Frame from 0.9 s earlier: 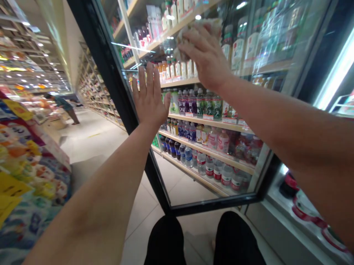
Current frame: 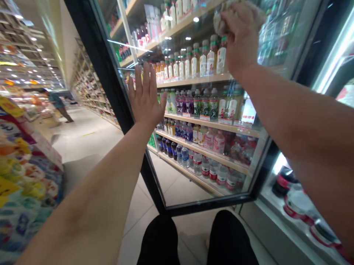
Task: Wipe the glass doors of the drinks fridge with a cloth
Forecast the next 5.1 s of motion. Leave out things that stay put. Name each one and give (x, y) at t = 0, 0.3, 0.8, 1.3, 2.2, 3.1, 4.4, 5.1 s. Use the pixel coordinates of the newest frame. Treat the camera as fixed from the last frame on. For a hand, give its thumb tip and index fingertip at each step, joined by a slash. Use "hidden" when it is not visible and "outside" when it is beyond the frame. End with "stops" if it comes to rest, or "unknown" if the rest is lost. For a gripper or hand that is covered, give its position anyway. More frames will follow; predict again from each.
beige cleaning cloth: (239, 16) (246, 21) (268, 28) (286, 47) hidden (253, 7) (219, 17) (205, 29)
right hand: (225, 41)/(218, 22) (229, 42)/(223, 29) (254, 45)/(248, 29) (274, 58)/(275, 32) unknown

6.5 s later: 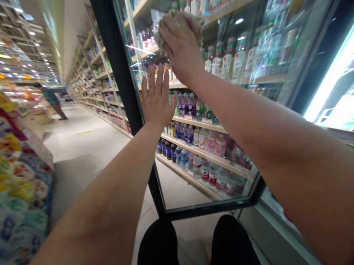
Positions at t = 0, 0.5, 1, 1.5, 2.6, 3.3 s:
beige cleaning cloth: (180, 31) (168, 22) (157, 31) (177, 36) (230, 48) (264, 63)
left hand: (179, 95)/(169, 69) (178, 96)/(171, 70) (177, 96)/(170, 77) (180, 95)/(171, 69) (182, 95)/(166, 71) (178, 96)/(171, 70)
right hand: (167, 45)/(153, 29) (150, 37)/(138, 31) (139, 46)/(126, 36) (163, 50)/(152, 41) (217, 60)/(208, 53) (249, 71)/(243, 60)

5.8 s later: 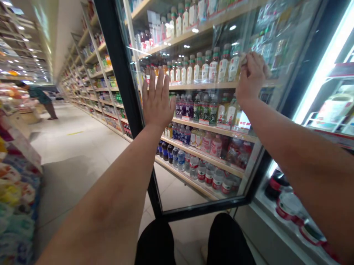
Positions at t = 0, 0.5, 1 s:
beige cleaning cloth: (253, 66) (222, 59) (191, 166)
right hand: (244, 70)/(244, 58) (209, 68)/(201, 58) (190, 170)/(185, 173)

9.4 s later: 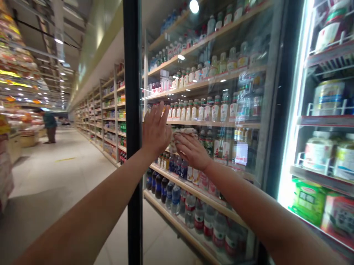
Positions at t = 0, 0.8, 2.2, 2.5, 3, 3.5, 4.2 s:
beige cleaning cloth: (184, 138) (209, 96) (195, 114) (197, 107) (196, 113) (215, 113) (236, 120)
right hand: (179, 154)/(173, 149) (201, 104)/(198, 96) (196, 118)/(189, 110) (198, 116)/(191, 103) (199, 118)/(189, 111) (215, 122)/(206, 115) (235, 129)/(227, 120)

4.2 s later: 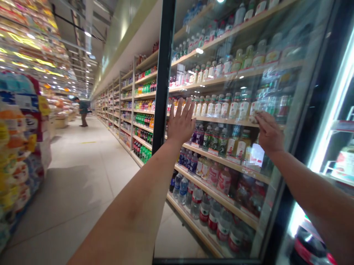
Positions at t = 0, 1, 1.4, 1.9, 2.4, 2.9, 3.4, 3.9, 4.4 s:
beige cleaning cloth: (261, 117) (262, 104) (262, 99) (237, 104) (217, 105) (198, 127) (201, 134) (208, 134) (204, 136)
left hand: (194, 120)/(195, 102) (194, 119)/(195, 102) (192, 125)/(190, 109) (190, 128)/(189, 113) (190, 128)/(189, 112) (189, 130)/(197, 119) (198, 143)/(201, 129) (208, 143)/(213, 139) (197, 139)/(210, 135)

